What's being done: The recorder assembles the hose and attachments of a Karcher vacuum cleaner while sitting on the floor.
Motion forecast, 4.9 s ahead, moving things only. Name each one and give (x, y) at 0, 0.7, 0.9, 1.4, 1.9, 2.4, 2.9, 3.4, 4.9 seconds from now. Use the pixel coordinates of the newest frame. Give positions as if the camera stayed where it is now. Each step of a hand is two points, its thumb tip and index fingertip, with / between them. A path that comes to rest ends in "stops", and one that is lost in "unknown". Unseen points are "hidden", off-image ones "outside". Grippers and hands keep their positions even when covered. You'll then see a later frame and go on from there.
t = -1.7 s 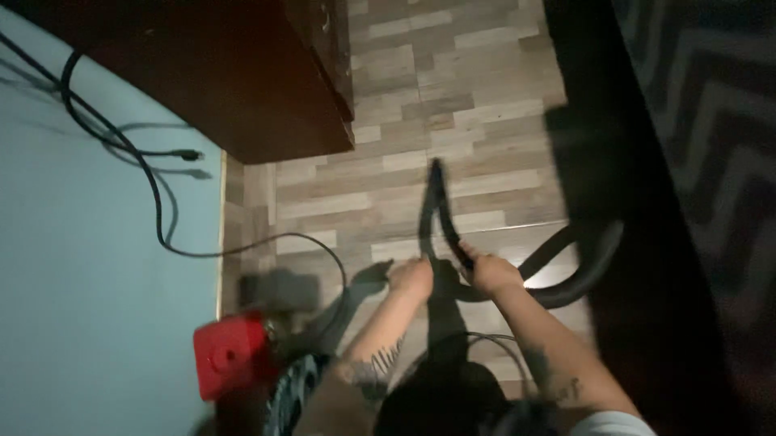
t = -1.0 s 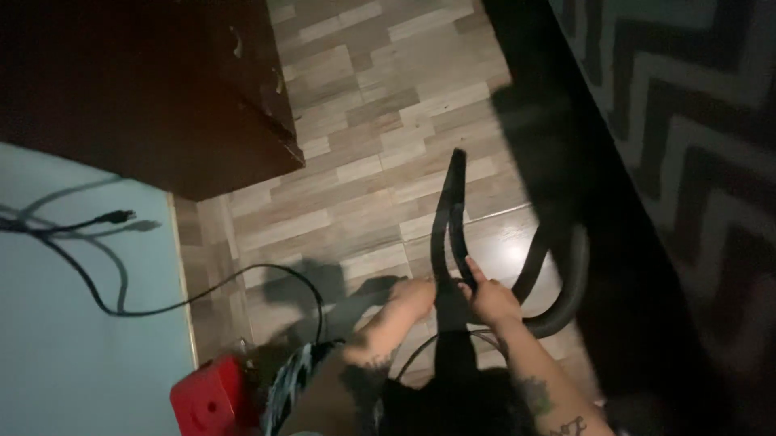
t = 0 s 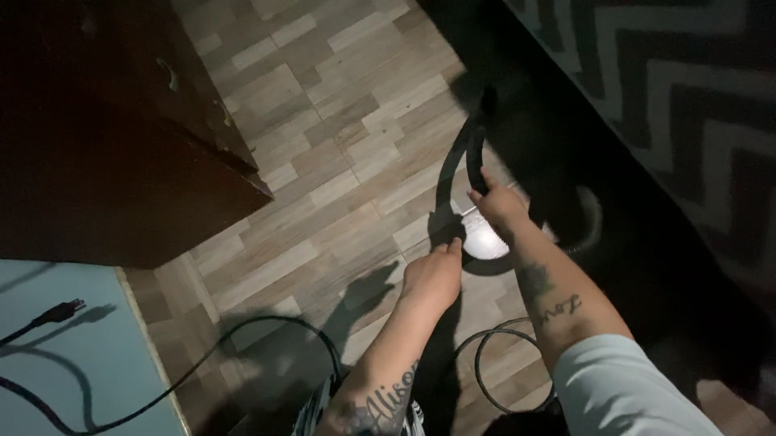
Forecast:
black vacuum hose with crevice nozzle: (479, 184) (478, 181) (480, 170) (462, 195) (479, 308) (524, 348) (542, 361) (459, 344) (349, 252)
small blue and white wrapper: hidden hidden hidden hidden (380, 175) (355, 251) (345, 223) (396, 232) (427, 254)
left hand: (446, 268)/(454, 238) (449, 262)/(453, 241) (441, 262)/(445, 237) (442, 260)/(446, 235) (380, 245)/(371, 238) (358, 238)/(341, 238) (334, 217)/(331, 221) (383, 224)/(377, 220) (425, 251)/(423, 245)
right hand: (468, 194)/(484, 169) (474, 191)/(489, 163) (471, 176)/(492, 152) (455, 201)/(467, 173) (482, 326)/(482, 291) (552, 363)/(531, 326) (567, 370)/(546, 339) (478, 344)/(471, 325) (432, 253)/(432, 245)

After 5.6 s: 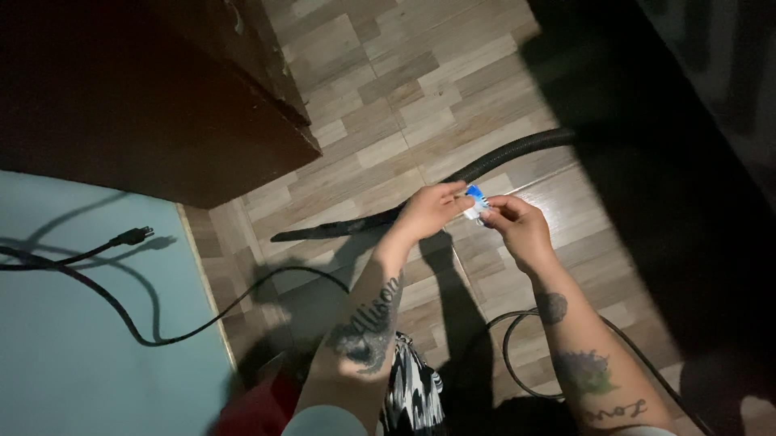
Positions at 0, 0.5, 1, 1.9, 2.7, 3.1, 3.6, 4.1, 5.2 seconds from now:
black vacuum hose with crevice nozzle: (400, 213) (400, 213) (400, 213) (400, 213) (400, 213) (400, 213) (400, 213) hidden (458, 214)
small blue and white wrapper: (475, 203) (460, 193) (456, 191) (455, 208) (470, 201) (457, 196) (459, 208) (445, 194) (275, 260)
left hand: (471, 199)/(467, 184) (456, 196)/(451, 183) (458, 200)/(454, 205) (454, 202)/(458, 205) (463, 206)/(468, 201) (464, 199)/(453, 196) (458, 199)/(460, 196) (439, 190)/(434, 185) (268, 266)/(272, 267)
right hand: (484, 213)/(483, 204) (463, 202)/(466, 208) (465, 192)/(466, 187) (468, 198)/(464, 197) (482, 195)/(486, 214) (465, 200)/(483, 223) (466, 199)/(466, 198) (453, 194)/(450, 194) (471, 222)/(477, 213)

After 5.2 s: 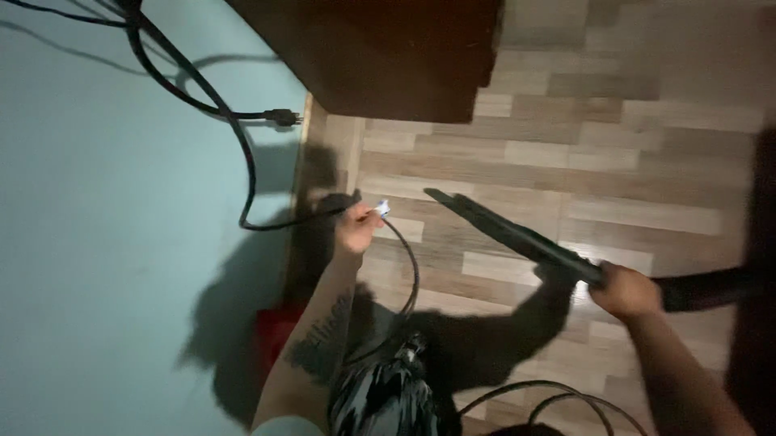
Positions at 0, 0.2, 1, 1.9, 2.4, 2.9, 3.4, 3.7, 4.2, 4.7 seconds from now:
black vacuum hose with crevice nozzle: (590, 274) (656, 327) (639, 341) (633, 341) (631, 343) (635, 345) (637, 362) (643, 365) stops
small blue and white wrapper: (382, 208) (443, 209) (470, 247) (470, 251) (458, 220) (465, 220) (486, 213) (500, 223) (501, 236) hidden
left hand: (373, 211)/(375, 213) (432, 203)/(436, 201) (462, 246)/(459, 245) (465, 246)/(466, 250) (463, 220)/(456, 218) (471, 223)/(473, 217) (487, 216)/(492, 205) (497, 219)/(502, 215) (504, 231)/(513, 222) (503, 234)/(508, 225)
right hand: (592, 286)/(601, 280) (653, 330)/(672, 306) (656, 337)/(653, 327) (645, 340)/(645, 325) (609, 348)/(613, 332) (613, 355)/(611, 331) (616, 382)/(616, 366) (624, 384)/(633, 374) stops

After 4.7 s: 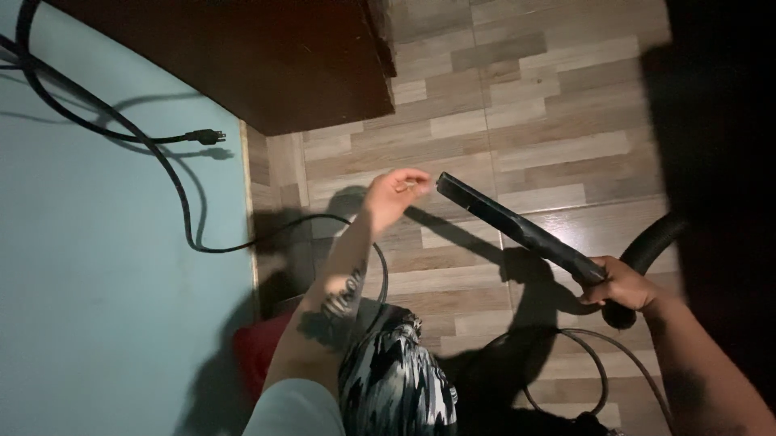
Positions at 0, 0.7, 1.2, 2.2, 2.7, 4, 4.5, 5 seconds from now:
black vacuum hose with crevice nozzle: (587, 274) (585, 272) (495, 244) (464, 181) (452, 152) (542, 234) (567, 274) (557, 306)
left hand: (425, 187)/(429, 178) (387, 158)/(390, 164) (508, 218)/(489, 232) (467, 189)/(459, 196) (490, 188)/(487, 185) (545, 209)/(544, 193) (547, 208)/(551, 201) (552, 220)/(561, 212)
right hand: (585, 298)/(589, 288) (578, 299)/(582, 287) (488, 254)/(501, 244) (460, 187)/(470, 166) (441, 163)/(452, 144) (542, 253)/(533, 227) (555, 280)/(576, 243) (547, 313)/(563, 271)

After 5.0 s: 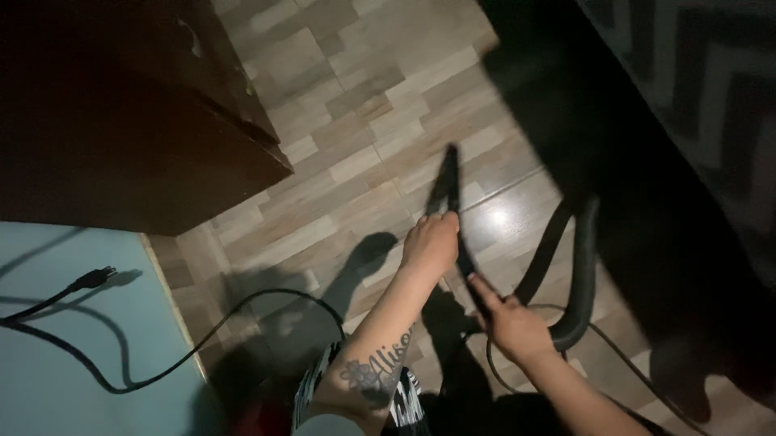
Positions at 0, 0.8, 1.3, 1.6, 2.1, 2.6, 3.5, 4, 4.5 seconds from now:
black vacuum hose with crevice nozzle: (481, 306) (377, 232) (470, 239) (474, 241) outside outside outside outside outside
left hand: (446, 236)/(452, 226) (421, 259)/(419, 234) (410, 317)/(400, 315) (433, 233)/(435, 244) outside outside outside outside outside
right hand: (476, 316)/(476, 273) (396, 251)/(372, 215) (454, 251)/(467, 233) (484, 229)/(462, 255) outside outside outside outside outside

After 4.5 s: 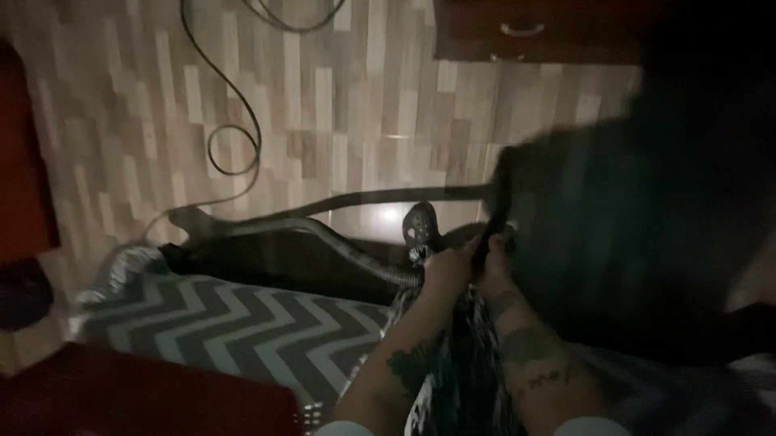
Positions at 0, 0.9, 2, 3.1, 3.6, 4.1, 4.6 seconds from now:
black vacuum hose with crevice nozzle: (480, 254) (452, 200) (466, 207) (425, 244) (407, 250) (371, 272) (371, 241)
left hand: (464, 259)/(477, 231) (455, 210)/(442, 177) (451, 227)/(451, 198) (422, 268)/(408, 237) (417, 267)/(388, 246) (383, 279)/(358, 272) (375, 236)/(369, 244)
right hand: (499, 235)/(480, 238) (454, 233)/(459, 216) (473, 223)/(470, 209) (458, 231)/(460, 218) (456, 236)/(459, 226) (449, 245)/(454, 235) (380, 254)/(385, 237)

